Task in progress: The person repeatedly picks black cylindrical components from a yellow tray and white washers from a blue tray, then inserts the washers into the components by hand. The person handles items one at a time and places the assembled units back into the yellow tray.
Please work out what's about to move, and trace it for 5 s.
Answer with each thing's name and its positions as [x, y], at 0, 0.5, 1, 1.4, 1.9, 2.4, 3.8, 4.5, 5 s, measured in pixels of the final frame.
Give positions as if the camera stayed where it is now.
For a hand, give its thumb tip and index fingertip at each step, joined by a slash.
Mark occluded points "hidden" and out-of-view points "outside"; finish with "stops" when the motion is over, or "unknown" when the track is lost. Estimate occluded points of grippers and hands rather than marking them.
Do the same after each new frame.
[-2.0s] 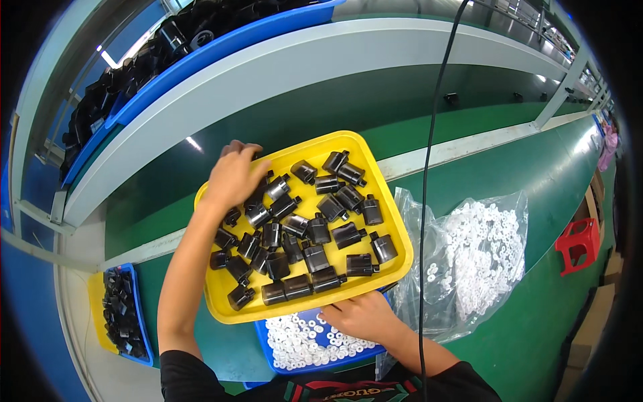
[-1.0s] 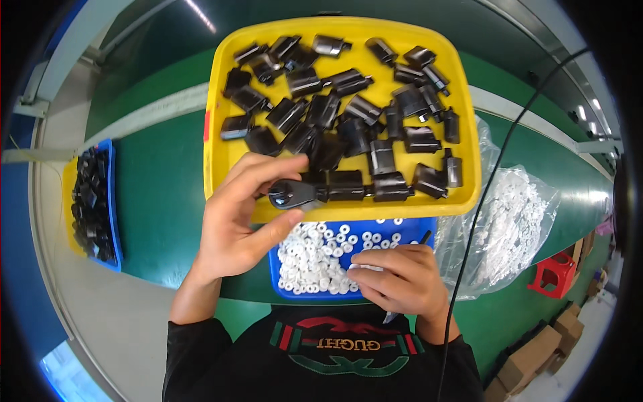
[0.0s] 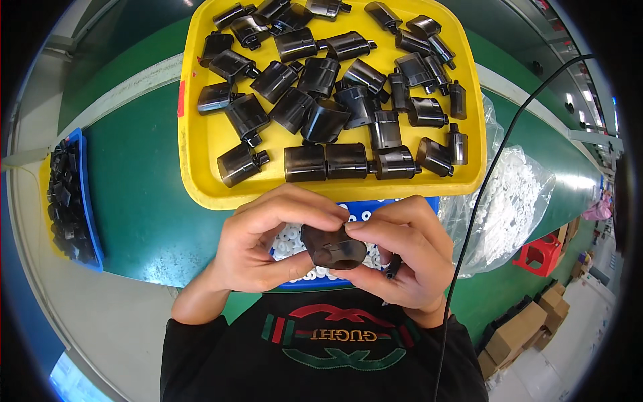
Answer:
black plastic shell: [334, 246] [345, 243] [311, 261] [314, 271] [326, 263] [316, 261] [308, 258] [251, 256] outside
thin black rod tool: [393, 266] [401, 269] [371, 287] [372, 297] [378, 290] [391, 246] hidden hidden [439, 218]
left hand: [321, 280]/[327, 223] [281, 257]/[278, 210] [317, 278]/[331, 203] [312, 319]/[322, 216] [318, 319]/[333, 221] [330, 262]/[339, 240] [332, 271]/[330, 246] [287, 257]/[272, 237] outside
right hand: [336, 270]/[349, 227] [347, 270]/[360, 230] [329, 287]/[331, 256] [333, 286]/[334, 258] [340, 279]/[342, 250] [414, 308]/[410, 294] [358, 321]/[373, 323] [392, 232]/[384, 227] [379, 209]/[376, 192]

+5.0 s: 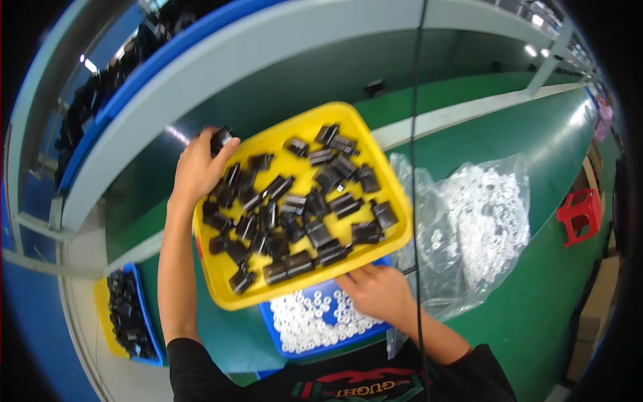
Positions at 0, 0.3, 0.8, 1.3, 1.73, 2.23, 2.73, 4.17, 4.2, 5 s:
black plastic shell: [221, 141] [236, 126] [347, 86] stops
black plastic shell: [296, 147] [296, 147] [301, 151] [254, 203] [266, 299] [280, 312] [282, 312] [277, 323] [276, 324] [222, 267]
thin black rod tool: [408, 271] [403, 269] [407, 272] [409, 270] [382, 293] [332, 330] [332, 325] hidden hidden hidden
left hand: [233, 140]/[215, 138] [251, 126]/[235, 129] [299, 157]/[298, 143] [254, 215]/[254, 180] [279, 317]/[269, 289] [291, 329]/[276, 310] [298, 331]/[282, 302] [314, 322]/[300, 310] [313, 321]/[300, 311] [252, 264]/[219, 253]
right hand: [352, 286]/[343, 274] [352, 288]/[340, 276] [349, 285]/[347, 277] [352, 289]/[345, 283] [349, 314]/[334, 305] [307, 329]/[286, 306] [310, 326]/[288, 301] [289, 353]/[296, 350] [289, 353]/[297, 349] [364, 302]/[350, 292]

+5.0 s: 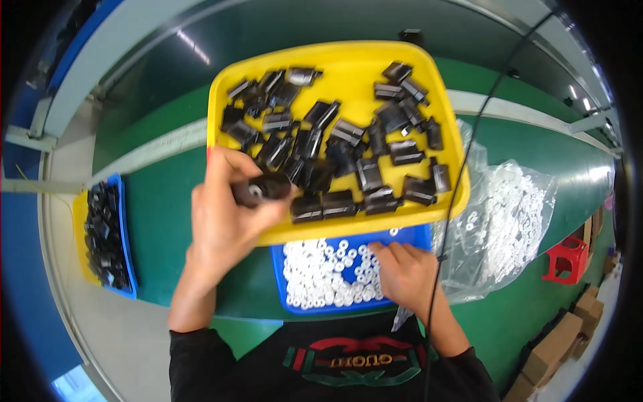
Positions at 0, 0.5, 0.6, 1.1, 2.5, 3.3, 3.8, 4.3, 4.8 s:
black plastic shell: [261, 189] [271, 34] [277, 43] [461, 48] stops
black plastic shell: [397, 72] [397, 72] [397, 72] [407, 70] [293, 178] [300, 268] [320, 276] [314, 273] [306, 272]
thin black rod tool: hidden [434, 256] [434, 256] [437, 255] [436, 257] [413, 253] [387, 249] [371, 312] [365, 254]
white washer: hidden hidden hidden hidden hidden hidden [351, 295] [323, 275] hidden
left hand: [285, 192]/[247, 168] [292, 41]/[270, 28] [296, 47]/[277, 35] [414, 105]/[415, 81] [295, 209]/[288, 155] [285, 295]/[310, 237] [321, 301]/[332, 252] [328, 297]/[326, 247] [330, 284]/[305, 253]
right hand: [387, 264]/[377, 249] [374, 267]/[372, 253] [373, 267]/[372, 254] [369, 266]/[374, 258] [375, 271]/[373, 266] [371, 252]/[373, 246] [345, 301]/[348, 283] [317, 306]/[323, 273] [364, 326]/[353, 320]

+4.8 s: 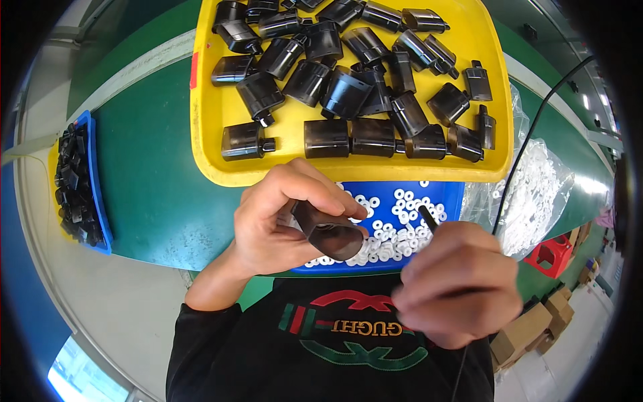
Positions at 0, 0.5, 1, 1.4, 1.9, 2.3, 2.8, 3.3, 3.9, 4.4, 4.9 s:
black plastic shell: [329, 231] [327, 255] [318, 256] [317, 267] [310, 270] [308, 267] [313, 252] [342, 251] outside outside outside
thin black rod tool: [429, 219] [357, 247] hidden hidden hidden hidden hidden hidden [438, 210] [416, 196] hidden
left hand: [353, 246]/[329, 204] [357, 244]/[352, 224] [364, 252]/[354, 230] [366, 259]/[353, 237] [364, 257]/[359, 239] [360, 256]/[355, 236] [350, 232]/[340, 221] [352, 228]/[341, 220] outside outside outside
right hand: [417, 322]/[407, 316] [455, 339]/[445, 338] [429, 190]/[442, 220] [448, 350]/[457, 332] [376, 351]/[409, 349] [357, 352]/[397, 344] [363, 323]/[396, 316] [413, 238]/[416, 234] [352, 226]/[360, 206] [348, 214]/[355, 208] [351, 219]/[355, 210]

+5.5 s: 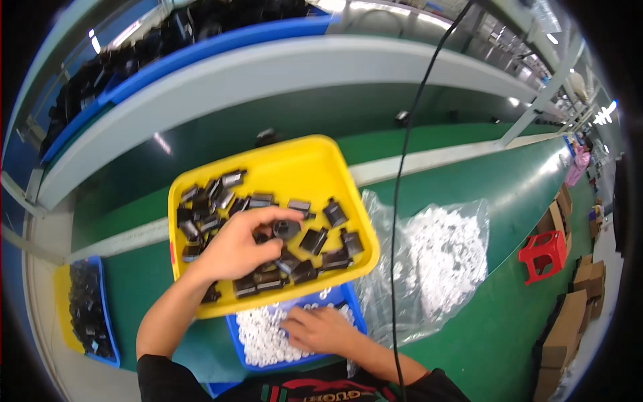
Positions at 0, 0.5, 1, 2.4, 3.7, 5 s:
black plastic shell: [284, 229] [256, 316] [270, 325] [253, 328] [251, 337] [236, 327]
left hand: [279, 248]/[298, 220] [254, 331]/[244, 299] [271, 340]/[262, 318] [264, 339]/[264, 315] [289, 350]/[270, 330] [266, 330]/[250, 320]
right hand: [291, 336]/[285, 325] [303, 333]/[290, 327] [294, 346]/[273, 325] [310, 335]/[304, 326] [266, 365]/[279, 361] [317, 325]/[308, 317]

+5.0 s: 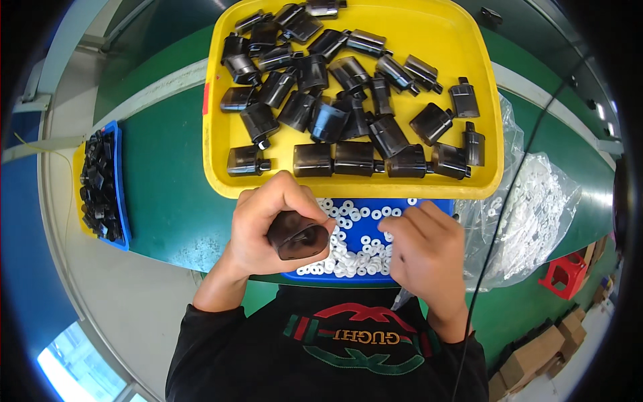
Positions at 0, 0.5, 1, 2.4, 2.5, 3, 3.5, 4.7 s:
black plastic shell: [297, 235] outside outside outside outside hidden hidden hidden
black plastic shell: [367, 43] [367, 43] [367, 43] [341, 173] [303, 202] [291, 210] [308, 223] [306, 257]
thin black rod tool: hidden [438, 220] [431, 216] [425, 216] [426, 215] [444, 226] [400, 279] [385, 252]
left hand: [332, 236]/[317, 219] outside outside [315, 198]/[358, 113] [272, 221]/[319, 144] [303, 240]/[290, 192] [319, 251]/[306, 211] [330, 277]/[340, 243]
right hand: [395, 242]/[392, 230] [362, 221]/[366, 204] [364, 219]/[366, 208] [363, 238]/[364, 236] [358, 239]/[365, 236] [368, 209]/[373, 197] [376, 246]/[379, 239] [372, 352]/[385, 337]

